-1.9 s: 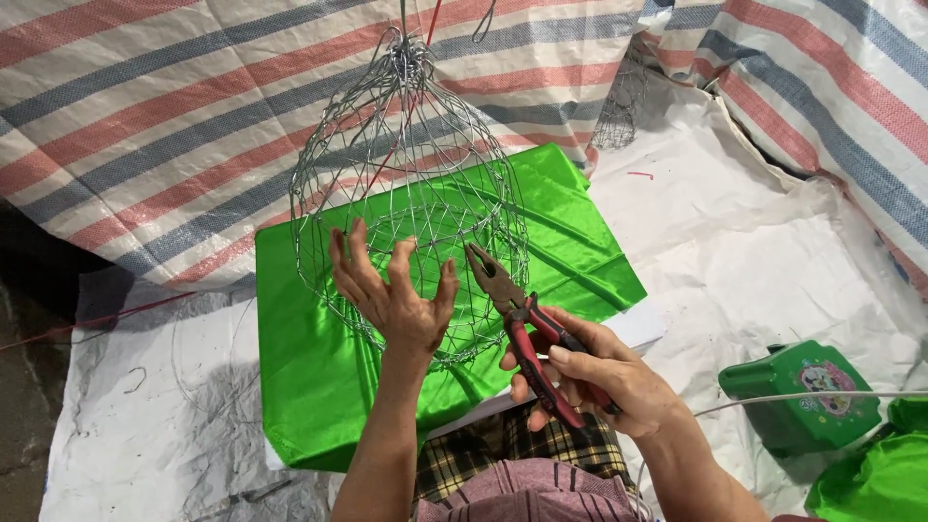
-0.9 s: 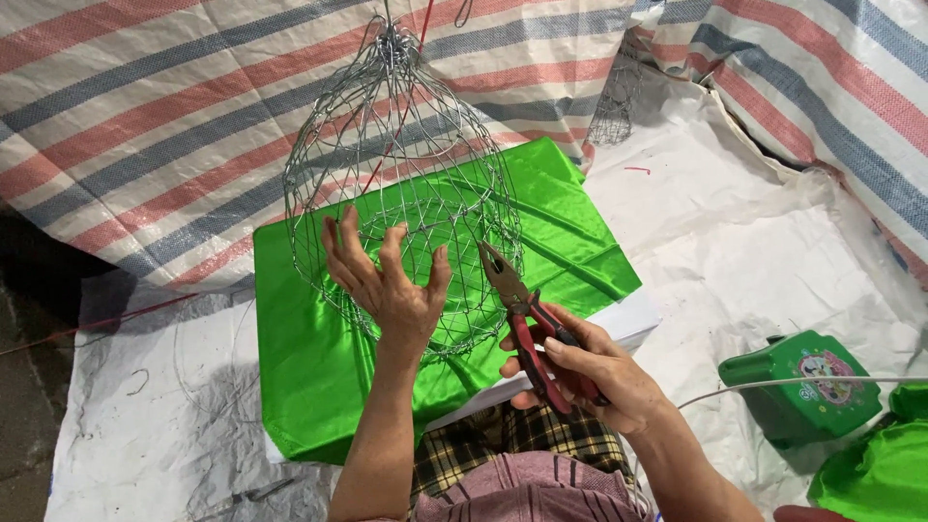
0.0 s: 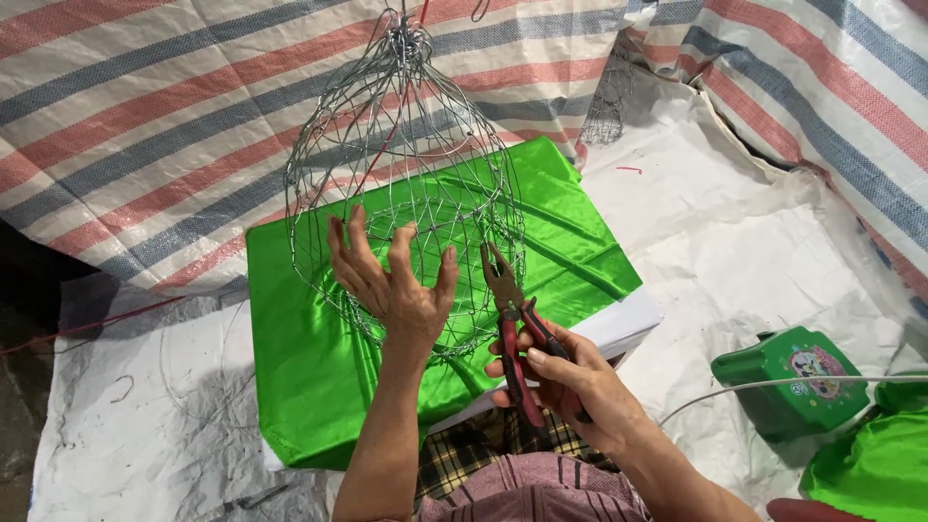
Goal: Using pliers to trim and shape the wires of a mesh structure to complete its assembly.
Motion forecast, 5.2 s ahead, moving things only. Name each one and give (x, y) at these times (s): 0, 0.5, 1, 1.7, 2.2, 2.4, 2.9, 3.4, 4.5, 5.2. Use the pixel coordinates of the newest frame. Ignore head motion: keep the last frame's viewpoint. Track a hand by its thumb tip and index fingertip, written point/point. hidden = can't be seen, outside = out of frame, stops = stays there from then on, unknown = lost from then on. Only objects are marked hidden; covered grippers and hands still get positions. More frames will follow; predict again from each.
red-handled pliers: (515, 310) (513, 308) (510, 310) (515, 311) (508, 305) (507, 303) (512, 304) (509, 321) (527, 345) (518, 344)
right hand: (531, 354)/(510, 333) (523, 348)/(506, 333) (524, 341)/(506, 337) (534, 353)/(514, 342) (524, 348)/(498, 333) (525, 340)/(500, 332) (537, 340)/(508, 327) (527, 355)/(502, 345) (548, 378)/(519, 361) (536, 367)/(516, 367)

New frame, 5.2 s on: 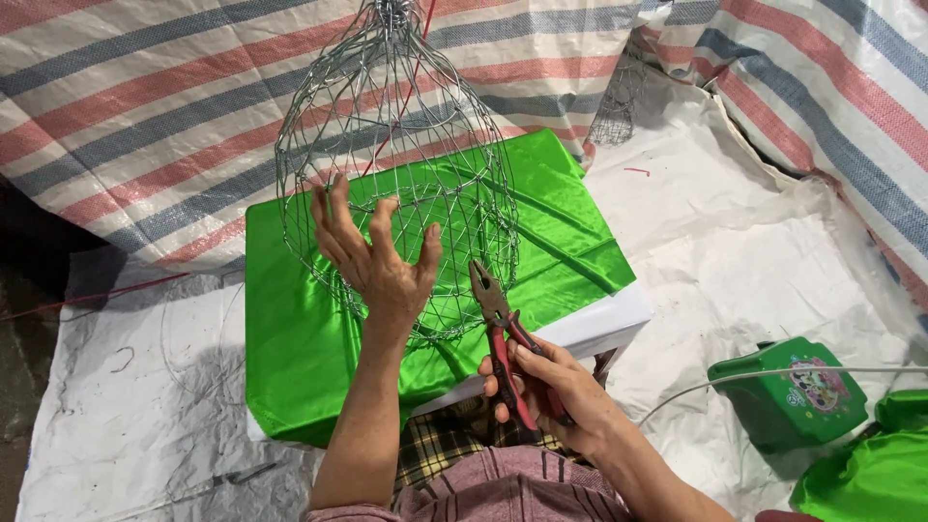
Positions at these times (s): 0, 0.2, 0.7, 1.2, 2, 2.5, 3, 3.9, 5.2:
red-handled pliers: (502, 325) (518, 316) (542, 243) (511, 257) (508, 247) (510, 237) (510, 237) (509, 263) (514, 278)
right hand: (517, 348)/(498, 347) (535, 349)/(514, 336) (548, 277)/(539, 276) (529, 291)/(513, 292) (512, 275)/(502, 274) (520, 268)/(507, 268) (509, 269)/(506, 272) (529, 294)/(514, 301) (535, 302)/(520, 306)

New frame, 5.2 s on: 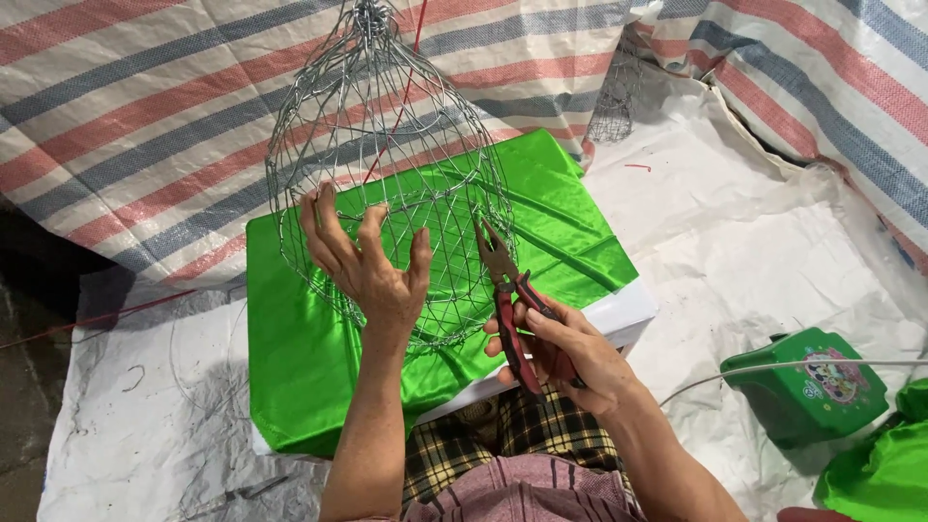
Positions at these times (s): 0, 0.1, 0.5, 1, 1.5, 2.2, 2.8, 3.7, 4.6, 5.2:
red-handled pliers: (509, 284) (510, 284) (506, 280) (505, 279) (513, 299) (511, 290) (503, 300) (488, 293) (507, 336) (500, 326)
right hand: (531, 307)/(517, 312) (532, 307)/(519, 311) (522, 303)/(510, 307) (515, 308)/(507, 314) (542, 321)/(528, 327) (527, 309)/(515, 315) (532, 314)/(516, 325) (500, 318)/(485, 324) (529, 361)/(501, 350) (516, 348)/(502, 349)

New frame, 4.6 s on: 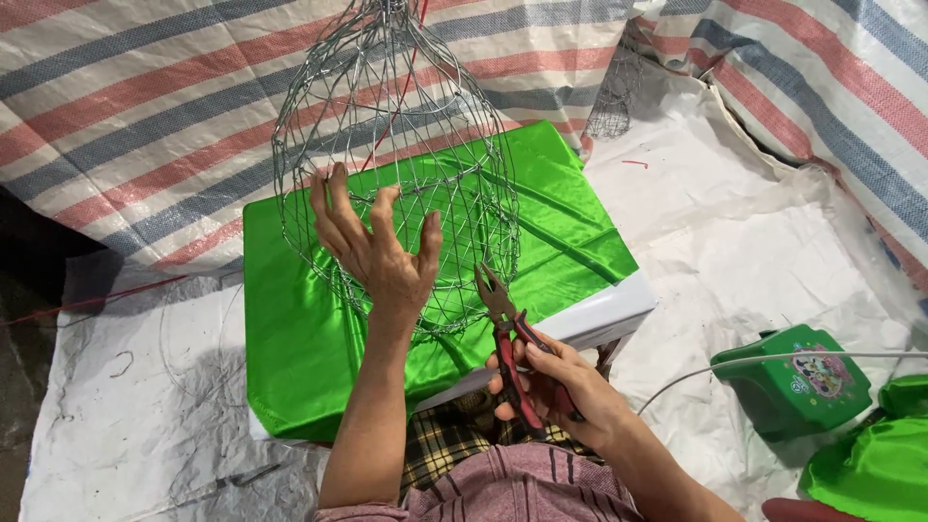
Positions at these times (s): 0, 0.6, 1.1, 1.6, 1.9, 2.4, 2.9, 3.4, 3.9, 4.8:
red-handled pliers: (509, 323) (501, 314) (512, 338) (520, 329) (522, 334) (528, 335) (534, 332) (509, 327) (485, 329) (509, 310)
left hand: (432, 207)/(396, 186) (431, 205)/(394, 186) (432, 207)/(395, 186) (442, 392)/(490, 380) unknown
right hand: (531, 348)/(502, 338) (518, 336)/(503, 337) (530, 362)/(501, 350) (535, 359)/(510, 347) (539, 359)/(514, 351) (546, 361)/(517, 362) (555, 358)/(523, 358) (535, 359)/(505, 346) (508, 351)/(487, 350) (523, 352)/(503, 321)

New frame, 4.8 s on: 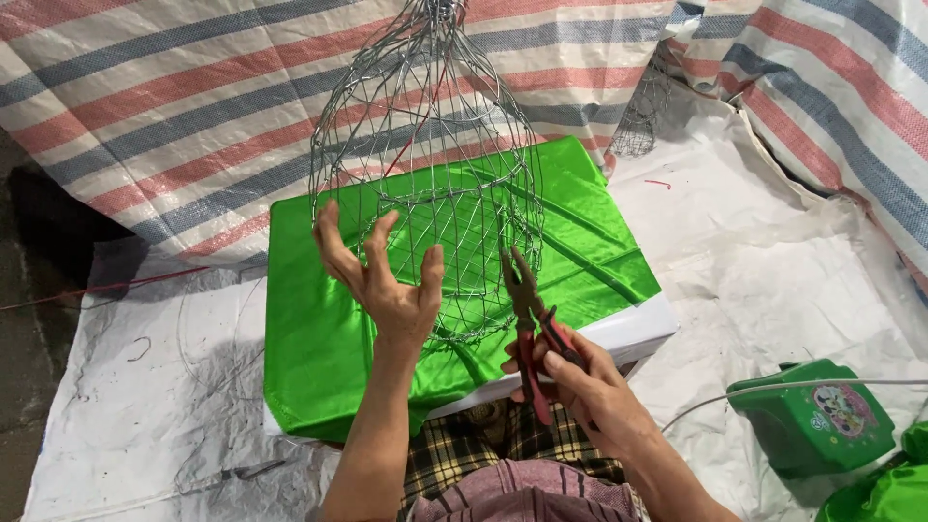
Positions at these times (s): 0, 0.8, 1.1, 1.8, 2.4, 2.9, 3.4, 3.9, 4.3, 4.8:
wire mesh cage: (426, 177) (439, 189) (439, 185) (436, 174) (450, 194) (450, 198) (451, 188) (450, 176) (397, 151) (328, 118)
red-handled pliers: (534, 316) (575, 99) (574, 94) (576, 194) (544, 201) (577, 187) (569, 269) (589, 273) (568, 246) (488, 255)
left hand: (434, 243)/(399, 215) (361, 207)/(352, 198) (338, 202)/(345, 203) (279, 109)/(315, 117) (315, 116)/(352, 127) (352, 244)/(343, 219) (400, 212)/(354, 186) (406, 196)/(385, 199) (332, 192)/(305, 192) (240, 184)/(214, 186)
right hand: (547, 359)/(527, 327) (561, 160)/(564, 154) (561, 166)/(565, 159) (557, 237)/(556, 226) (534, 253)/(534, 245) (553, 232)/(560, 228) (560, 293)/(563, 286) (588, 275)/(594, 277) (548, 253)/(561, 252) (492, 275)/(505, 265)

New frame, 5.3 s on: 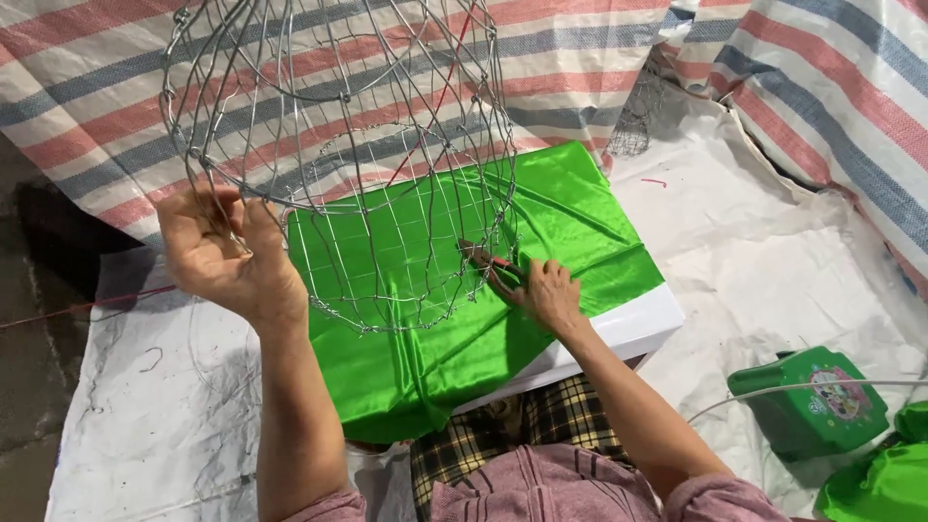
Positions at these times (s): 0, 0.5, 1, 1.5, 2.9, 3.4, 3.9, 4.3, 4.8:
wire mesh cage: (345, 138) (364, 142) (383, 155) (391, 155) (367, 157) (362, 153) (361, 155) (362, 171) (381, 191)
red-handled pliers: (490, 265) (490, 265) (490, 265) (490, 265) (490, 265) (507, 277) (496, 277) (495, 273) (511, 198)
green satin cloth: (461, 284) (462, 288) (467, 301) (470, 299) (480, 302) stops
left hand: (256, 200)/(229, 198) (275, 188)/(253, 186) (306, 184)/(293, 185) (306, 190)/(294, 188) (280, 200)/(268, 197) (272, 199)/(260, 198) (271, 201)/(256, 198) (268, 212)/(258, 213) (275, 216)/(272, 216)
right hand: (523, 290)/(537, 274) (545, 333)/(544, 334) (559, 379)/(559, 383) (455, 371)/(450, 368) (537, 283)/(561, 263) (526, 307)/(542, 299) (521, 321)/(538, 306) (519, 316)/(535, 303) (573, 257)/(584, 258)

